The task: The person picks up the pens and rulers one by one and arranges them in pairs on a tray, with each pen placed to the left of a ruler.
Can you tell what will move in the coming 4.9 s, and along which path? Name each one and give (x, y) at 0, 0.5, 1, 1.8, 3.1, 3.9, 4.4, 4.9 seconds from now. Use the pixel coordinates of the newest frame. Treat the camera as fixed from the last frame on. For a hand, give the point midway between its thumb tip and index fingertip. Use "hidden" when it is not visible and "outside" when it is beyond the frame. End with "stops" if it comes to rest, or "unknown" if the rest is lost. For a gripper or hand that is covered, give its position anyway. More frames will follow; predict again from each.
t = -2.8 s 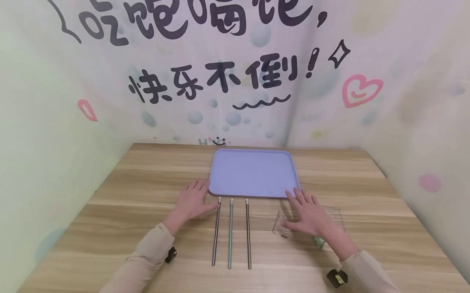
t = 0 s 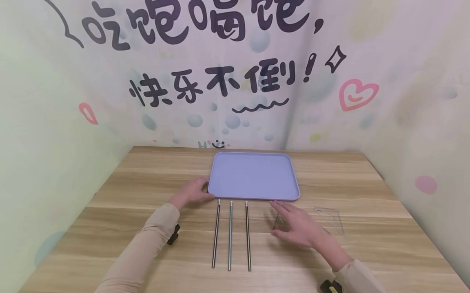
right hand: (271, 216) (265, 218) (259, 220) (247, 232) (233, 243) (230, 250) (224, 256) (219, 261)

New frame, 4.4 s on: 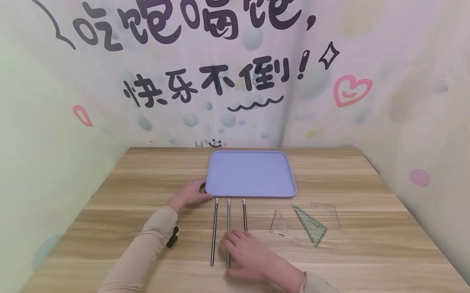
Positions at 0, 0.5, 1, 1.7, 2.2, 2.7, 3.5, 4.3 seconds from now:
right hand: (222, 255) (217, 259) (215, 256) (213, 251) (211, 253) (213, 258) stops

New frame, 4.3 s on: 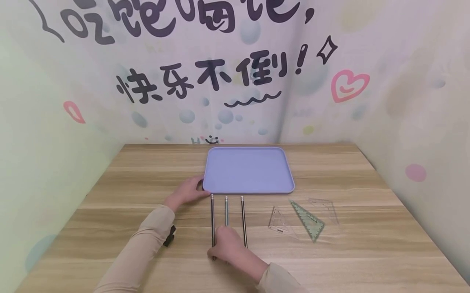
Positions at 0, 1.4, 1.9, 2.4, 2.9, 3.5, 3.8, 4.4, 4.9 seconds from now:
dark blue pencil: (213, 228) (209, 238) (219, 233) (218, 226) (217, 217) (215, 205) (218, 199) (215, 193) (214, 190)
right hand: (213, 253) (217, 257) (224, 255) (225, 247) (221, 237) (216, 224) (217, 218) (215, 211) (212, 207)

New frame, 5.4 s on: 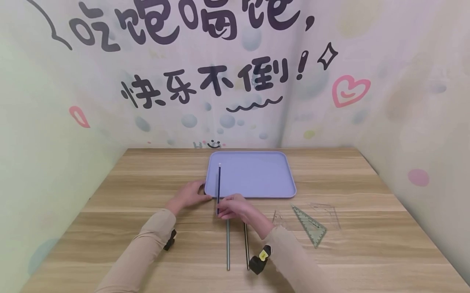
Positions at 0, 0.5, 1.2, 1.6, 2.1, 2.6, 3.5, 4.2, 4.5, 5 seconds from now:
dark blue pencil: (219, 189) (221, 185) (221, 182) (219, 180) (219, 178) (217, 176) stops
right hand: (216, 207) (217, 202) (219, 199) (217, 197) (217, 194) (216, 191) (214, 189) stops

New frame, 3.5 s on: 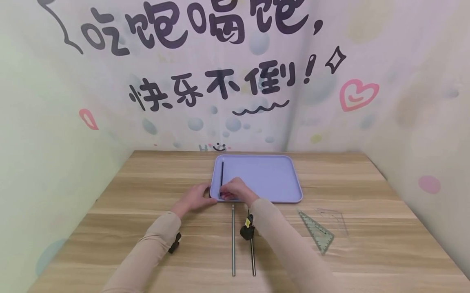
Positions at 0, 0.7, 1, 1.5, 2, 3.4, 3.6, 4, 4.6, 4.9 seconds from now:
right hand: (220, 192) (221, 190) (221, 190) (222, 190) (223, 190) (232, 186) (228, 186) (227, 190) (243, 205) (251, 207)

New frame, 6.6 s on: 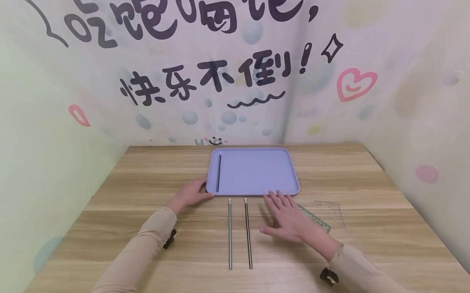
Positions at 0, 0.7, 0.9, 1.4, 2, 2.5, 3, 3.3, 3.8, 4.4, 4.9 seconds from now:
clear triangle ruler: (282, 230) (282, 230) (282, 230) (282, 224) (280, 223) (277, 222) (278, 231) (277, 229) (270, 225) (262, 218) (258, 210)
right hand: (262, 211) (276, 213) (278, 213) (278, 227) (276, 221) (277, 220) (277, 220) (278, 216) (271, 212) (265, 207) (260, 200)

